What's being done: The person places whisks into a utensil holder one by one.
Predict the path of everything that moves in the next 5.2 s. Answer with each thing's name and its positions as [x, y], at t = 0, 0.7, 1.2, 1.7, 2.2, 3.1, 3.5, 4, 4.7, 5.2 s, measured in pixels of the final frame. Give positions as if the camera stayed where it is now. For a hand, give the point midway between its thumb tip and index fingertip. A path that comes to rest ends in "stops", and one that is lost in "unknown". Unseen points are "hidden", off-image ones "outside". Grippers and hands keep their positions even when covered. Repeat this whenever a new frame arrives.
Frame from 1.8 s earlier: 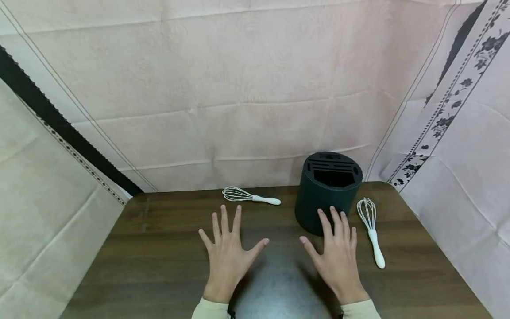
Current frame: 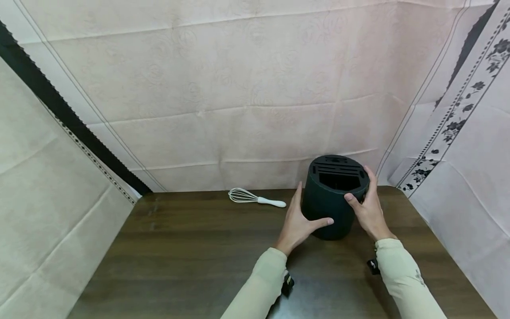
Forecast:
dark green utensil holder: [335, 198] [323, 203] [301, 208] [278, 212] [274, 212] stops
white whisk: [255, 198] [255, 198] [255, 198] [255, 198] [255, 198] [255, 198] [238, 204] [236, 206] [222, 217] [222, 231]
left hand: [314, 199] [304, 202] [281, 208] [260, 213] [248, 208] [239, 194] [239, 197] [228, 193] [215, 184] [217, 182]
right hand: [354, 177] [343, 184] [319, 189] [294, 193] stops

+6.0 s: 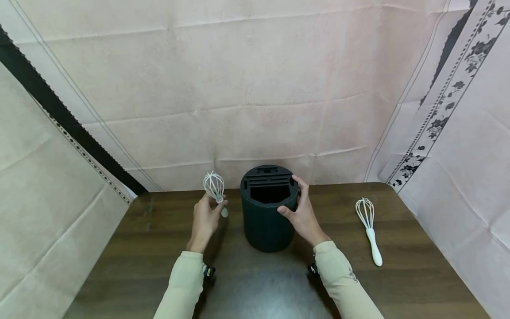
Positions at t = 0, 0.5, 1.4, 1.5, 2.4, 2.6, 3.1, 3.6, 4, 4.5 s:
white whisk: [218, 196] [217, 175] [218, 166] [218, 165] [232, 154] [236, 159] [243, 172] [250, 182] [252, 186] [254, 189]
left hand: [222, 197] [220, 178] [221, 169] [222, 168] [233, 154] [236, 157] [244, 164] [244, 165] [248, 165] [252, 172]

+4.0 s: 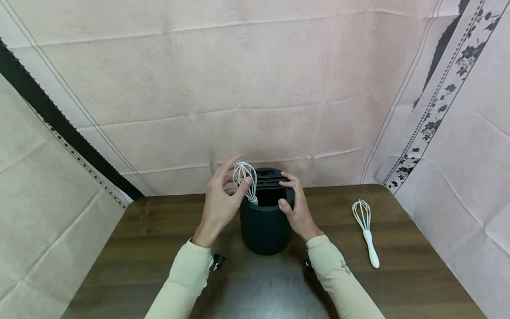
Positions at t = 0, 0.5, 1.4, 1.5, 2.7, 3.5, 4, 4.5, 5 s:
white whisk: [249, 189] [251, 192] [257, 195] stops
white whisk: [367, 231] [367, 231] [367, 231] [367, 231] [367, 231] [367, 231] [368, 235] [366, 231] [357, 216]
left hand: [245, 167] [249, 174] [258, 185] [258, 185] [257, 197] stops
right hand: [277, 189] [277, 189] [277, 189] [277, 190] [288, 187] [362, 221] [363, 235] [363, 230] [352, 215]

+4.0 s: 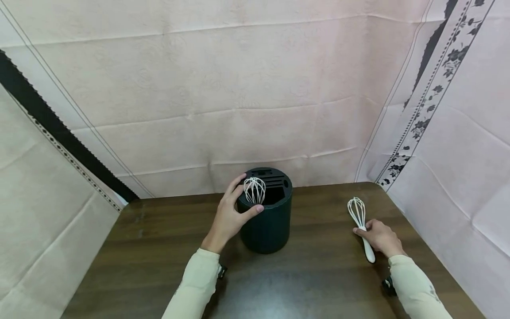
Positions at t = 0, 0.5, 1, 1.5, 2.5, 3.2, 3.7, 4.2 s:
white whisk: [363, 229] [361, 226] [353, 211] [336, 195] [303, 160] [283, 175] [283, 185] [278, 186]
right hand: [358, 231] [358, 226] [348, 211] [331, 196] [296, 165] [279, 172] [282, 173] [274, 177]

